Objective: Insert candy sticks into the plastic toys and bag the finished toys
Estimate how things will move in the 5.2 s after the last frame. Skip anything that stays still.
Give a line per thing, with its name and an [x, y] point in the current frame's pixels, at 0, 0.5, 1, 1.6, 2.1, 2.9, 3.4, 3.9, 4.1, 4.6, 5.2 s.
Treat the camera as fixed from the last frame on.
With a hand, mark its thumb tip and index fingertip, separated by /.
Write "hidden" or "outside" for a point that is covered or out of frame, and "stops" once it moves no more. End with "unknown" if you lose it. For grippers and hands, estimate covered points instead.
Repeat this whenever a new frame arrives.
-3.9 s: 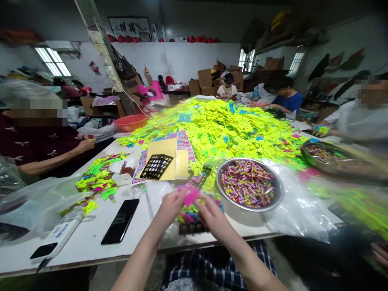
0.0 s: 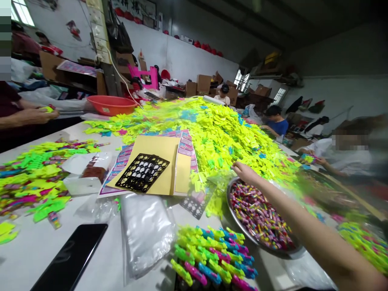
right hand: [232, 171]/[231, 170] [214, 156]/[216, 160] outside outside outside outside outside outside outside outside outside

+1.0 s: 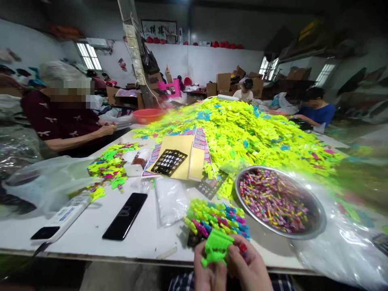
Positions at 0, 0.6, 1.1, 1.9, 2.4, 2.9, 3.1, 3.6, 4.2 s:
green plastic toy: [217, 247] [250, 265] [249, 271] outside outside outside outside outside [225, 281]
handful of candy sticks: [241, 248] [275, 289] outside outside outside outside outside outside outside
right hand: [229, 245]/[225, 246] [276, 282]/[259, 288] outside/[259, 290] outside outside outside outside outside outside

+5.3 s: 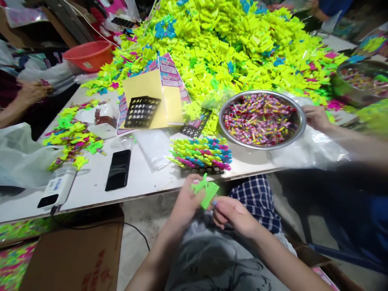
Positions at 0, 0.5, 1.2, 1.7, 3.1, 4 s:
green plastic toy: [206, 191] [204, 190] [202, 188] [201, 189] [221, 174] [220, 170]
left hand: [207, 189]/[200, 180] [205, 192]/[199, 182] [203, 189]/[197, 180] [202, 190]/[196, 182] [189, 193]/[190, 183] [188, 193]/[189, 184]
right hand: [218, 202]/[210, 211] [215, 197]/[210, 209] [206, 199]/[201, 183] [205, 199]/[199, 186] [219, 177]/[215, 172] [217, 176]/[216, 173]

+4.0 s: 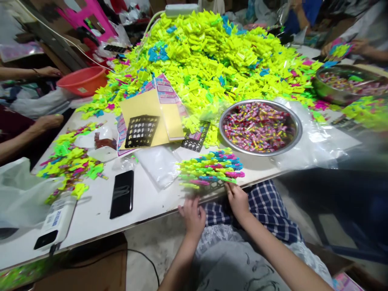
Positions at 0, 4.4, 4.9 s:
handful of candy sticks: hidden [264, 187] [248, 200]
left hand: [199, 209]/[198, 199] [218, 188]/[208, 179] [231, 193]/[219, 184]
right hand: [227, 187]/[224, 184] [261, 198]/[254, 189] [245, 204]/[242, 199]

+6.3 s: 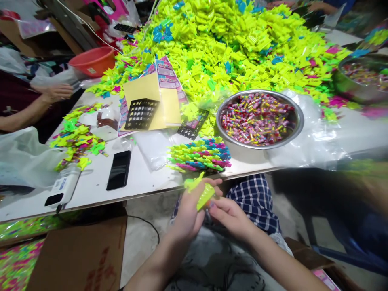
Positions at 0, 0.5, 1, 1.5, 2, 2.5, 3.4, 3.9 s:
yellow plastic toy: [200, 191] [204, 188] [205, 188] [199, 187] [192, 188] [209, 180] [230, 170] [222, 169]
black rack of stacked toys: [199, 157] [199, 157] [199, 157] [199, 157] [199, 157] [199, 157] [207, 159] [207, 159]
left hand: [206, 182]/[213, 185] [211, 180]/[215, 183] [211, 181]/[215, 185] [209, 183]/[213, 187] [201, 184]/[205, 187] unknown
right hand: [209, 206]/[197, 210] [210, 203]/[206, 215] [211, 206]/[205, 214] [207, 205]/[204, 214] [201, 209]/[202, 218] [200, 199]/[198, 198] [223, 172]/[222, 171] [220, 170]/[217, 171]

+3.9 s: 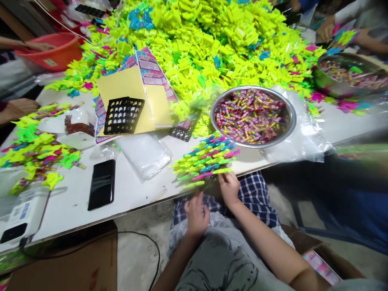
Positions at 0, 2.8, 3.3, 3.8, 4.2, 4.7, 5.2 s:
yellow plastic toy: hidden hidden [176, 80] [163, 129] [186, 180] [219, 190] [198, 195]
black rack of stacked toys: [205, 162] [193, 157] stops
handful of candy sticks: hidden [218, 107] hidden hidden hidden hidden [218, 209]
right hand: [220, 173]/[217, 174] [219, 107]/[218, 104] [177, 84]/[178, 76] [166, 129]/[164, 128] [216, 199]/[216, 189] [229, 195]/[228, 191] [222, 213]/[218, 202]

